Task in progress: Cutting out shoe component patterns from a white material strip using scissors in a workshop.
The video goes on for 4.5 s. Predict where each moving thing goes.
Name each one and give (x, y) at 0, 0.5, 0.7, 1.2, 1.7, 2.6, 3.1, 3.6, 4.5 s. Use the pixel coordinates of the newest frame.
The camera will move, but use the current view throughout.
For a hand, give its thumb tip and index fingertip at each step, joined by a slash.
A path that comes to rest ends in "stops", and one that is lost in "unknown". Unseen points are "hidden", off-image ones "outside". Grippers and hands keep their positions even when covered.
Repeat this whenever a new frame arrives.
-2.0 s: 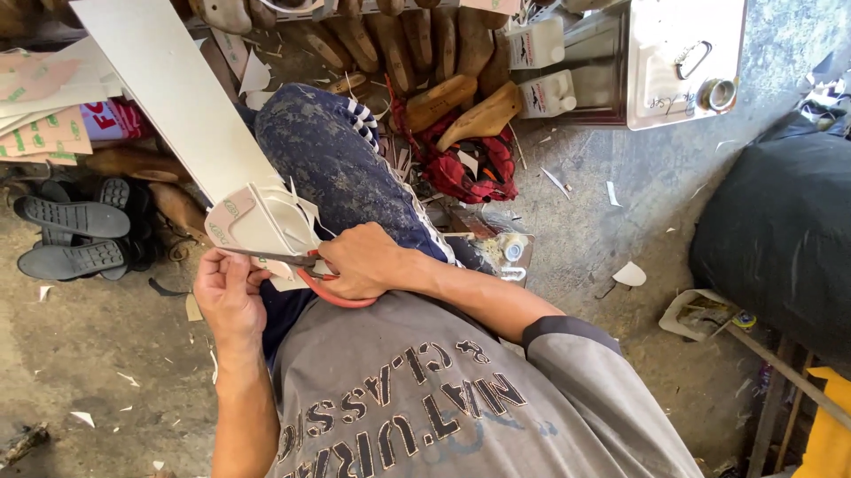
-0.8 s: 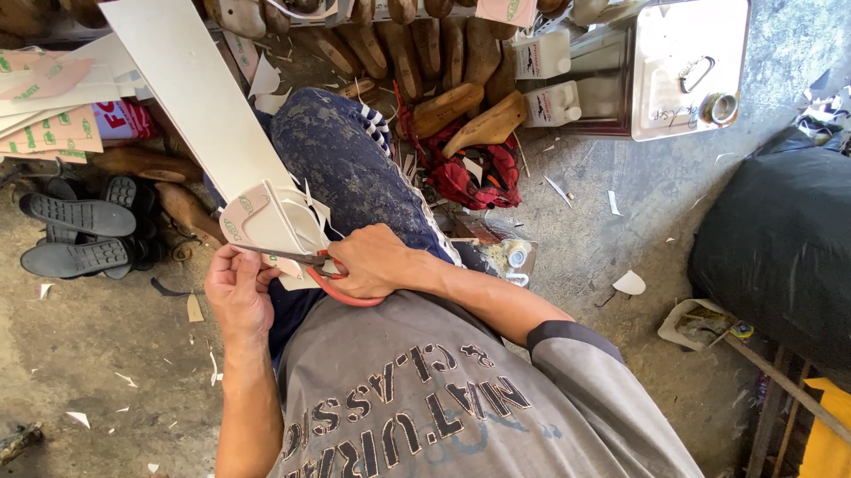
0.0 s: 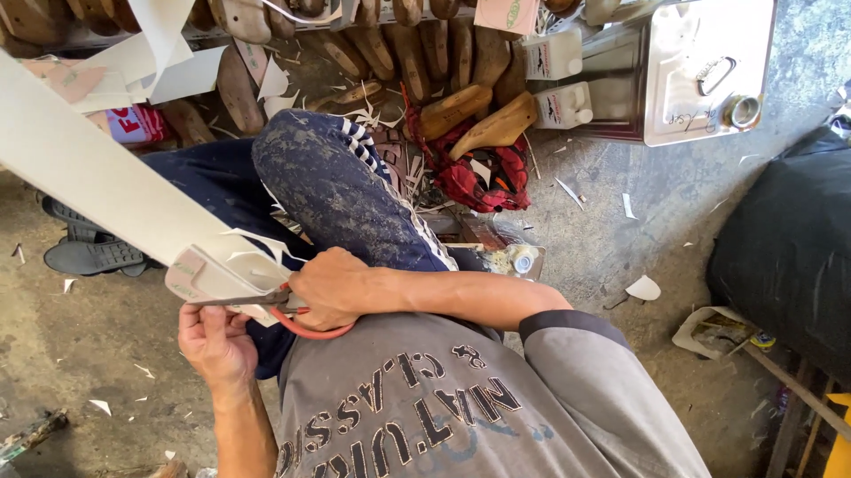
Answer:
red-handled scissors: (277, 300) (245, 318) (246, 319) (236, 327) (255, 309) (254, 305) (270, 292) (307, 270) (335, 292)
long white material strip: (106, 179) (84, 225) (82, 223) (80, 249) (110, 193) (120, 188) (168, 144) (251, 122) (268, 142)
pink U-shaped template: (189, 272) (153, 301) (153, 306) (149, 319) (182, 281) (173, 275) (193, 250) (233, 213) (262, 223)
left hand: (211, 306)/(207, 300) (194, 323)/(181, 308) (193, 326)/(176, 307) (191, 331)/(168, 309) (197, 309)/(193, 303) (203, 301)/(196, 295) (212, 282)/(209, 277) (240, 249)/(238, 246) (267, 269)/(261, 259)
right hand: (293, 321)/(310, 292) (271, 326)/(285, 321) (269, 330)/(287, 323) (264, 332)/(271, 328) (273, 330)/(293, 303) (271, 319)/(292, 312) (284, 313)/(304, 298) (317, 295)/(337, 279) (327, 333)/(355, 320)

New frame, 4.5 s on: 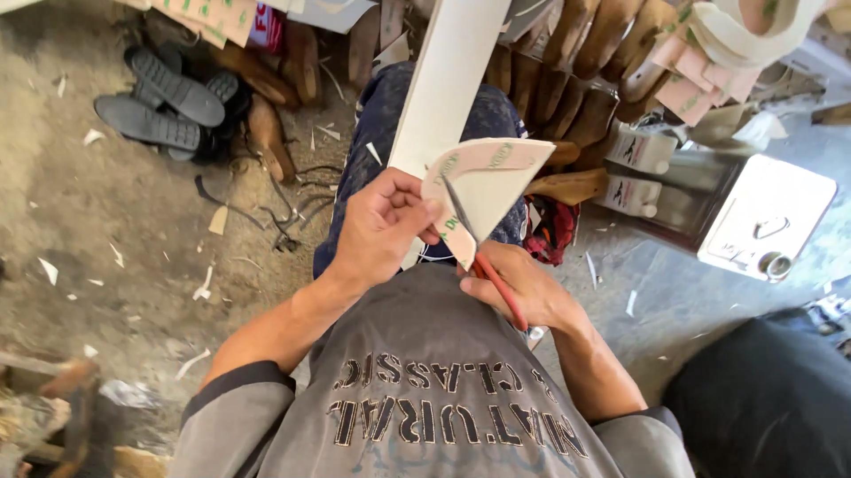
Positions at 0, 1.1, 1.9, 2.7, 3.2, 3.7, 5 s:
red-handled scissors: (476, 252) (474, 252) (469, 246) (459, 249) (505, 204) (511, 192) (464, 245)
pink U-shaped template: (455, 165) (431, 181) (431, 179) (435, 185) (409, 165) (406, 181) (432, 200)
white pointed offcut: hidden hidden hidden hidden (451, 159) (444, 174) (477, 202)
left hand: (435, 206)/(432, 194) (422, 222)/(420, 214) (426, 219)/(423, 218) (436, 221)/(431, 223) (416, 193)/(408, 194) (409, 202)/(408, 181) (431, 217)/(424, 206)
right hand: (457, 284)/(478, 284) (463, 277)/(496, 283) (451, 271)/(470, 275) (434, 268)/(452, 285) (456, 214)/(462, 204) (464, 210)/(474, 214) (447, 282)/(454, 272)

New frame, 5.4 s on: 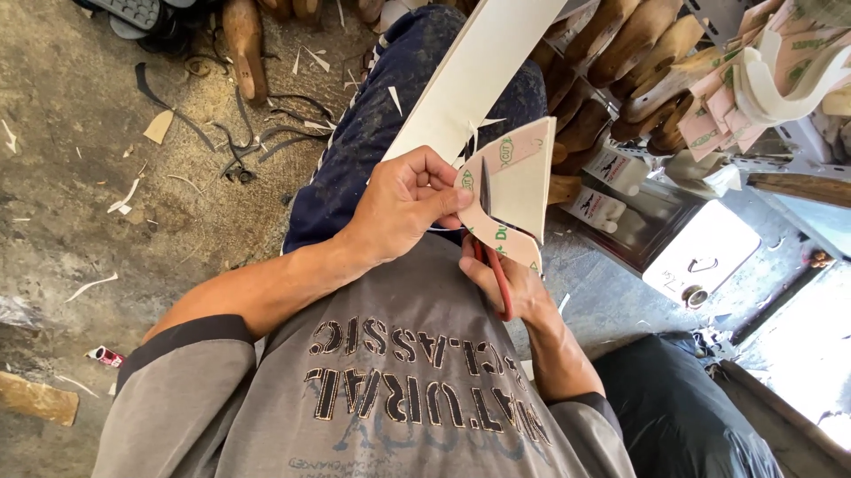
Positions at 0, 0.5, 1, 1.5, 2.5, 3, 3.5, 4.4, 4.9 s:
red-handled scissors: (485, 228) (487, 232) (485, 233) (543, 224) (499, 225) (494, 229) (489, 236) (489, 241) (496, 238)
pink U-shaped template: (469, 183) (475, 201) (475, 212) (473, 149) (490, 212) (488, 227) (500, 238) (505, 238) (516, 251)
white pointed offcut: (520, 190) (522, 191) (517, 187) (520, 116) (533, 175) (526, 187) (522, 193) (527, 193) (541, 208)
left hand: (470, 196)/(461, 184) (474, 201)/(465, 192) (470, 203)/(461, 199) (467, 148)/(453, 145) (475, 182)/(469, 167) (472, 196)/(463, 185) (473, 203)/(466, 198) (474, 185)/(469, 183) (488, 200)/(482, 198)
right hand: (456, 259)/(463, 259) (455, 253)/(459, 254) (455, 262)/(465, 275) (490, 226)/(490, 210) (470, 256)/(466, 242) (461, 255)/(470, 261) (456, 256)/(460, 262) (458, 259)/(464, 268) (455, 244)/(459, 244)

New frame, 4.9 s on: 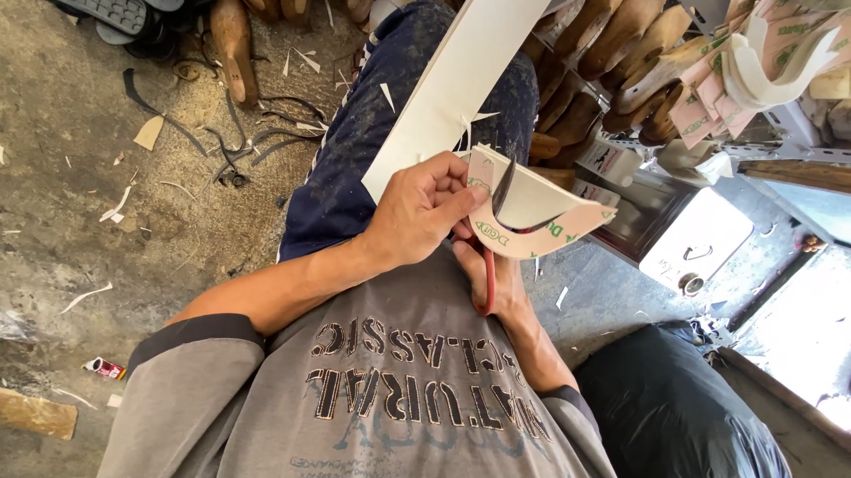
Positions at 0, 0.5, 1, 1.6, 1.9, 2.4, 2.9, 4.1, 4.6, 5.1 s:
red-handled scissors: (491, 232) (493, 225) (489, 225) (489, 221) (487, 223) (597, 225) (567, 207) (638, 190) (771, 201) (749, 238)
pink U-shaped template: (512, 244) (509, 250) (492, 271) (472, 288) (460, 296) (483, 234) (461, 241) (452, 224) stops
white pointed offcut: (535, 199) (527, 192) (447, 162) stops
left hand: (482, 194)/(476, 192) (477, 197)/(472, 195) (469, 213)/(468, 207) (466, 225)/(465, 218) (462, 232)/(460, 226) (458, 191)/(454, 181) (454, 213)/(459, 195) (542, 180)/(543, 176) (570, 213)/(591, 140) (722, 229)/(738, 233)
right hand: (451, 240)/(454, 241) (451, 243)/(464, 265) (468, 262)/(485, 280) (467, 251)/(479, 259) (473, 254)/(488, 265) (543, 229)/(556, 199) (511, 203)/(518, 203) (607, 185)/(588, 165) (773, 174)/(753, 188) unknown

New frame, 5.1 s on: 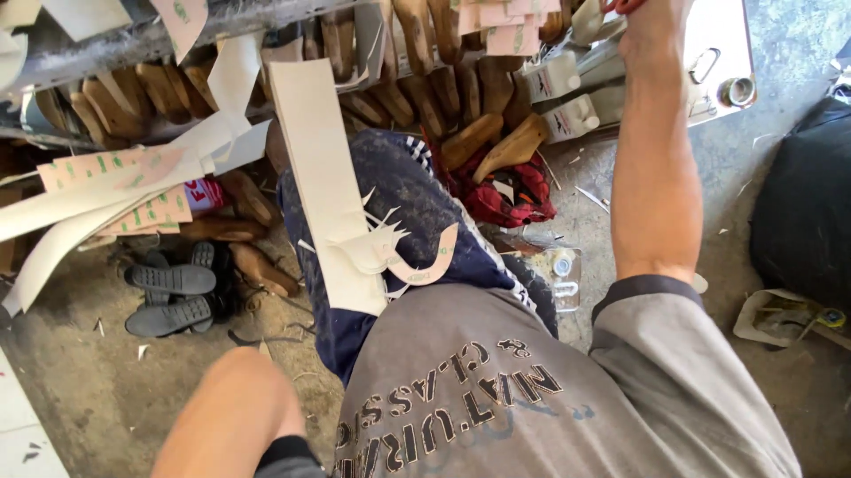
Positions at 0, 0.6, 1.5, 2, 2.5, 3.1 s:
red-handled scissors: (641, 72) (675, 106) (663, 76) outside (558, 82) (423, 234)
white U-shaped cutout: hidden (611, 111) (593, 88) outside hidden hidden
left hand: (399, 230)/(403, 227) outside (512, 8)/outside outside (267, 263)/(254, 250) (338, 275)/(322, 266)

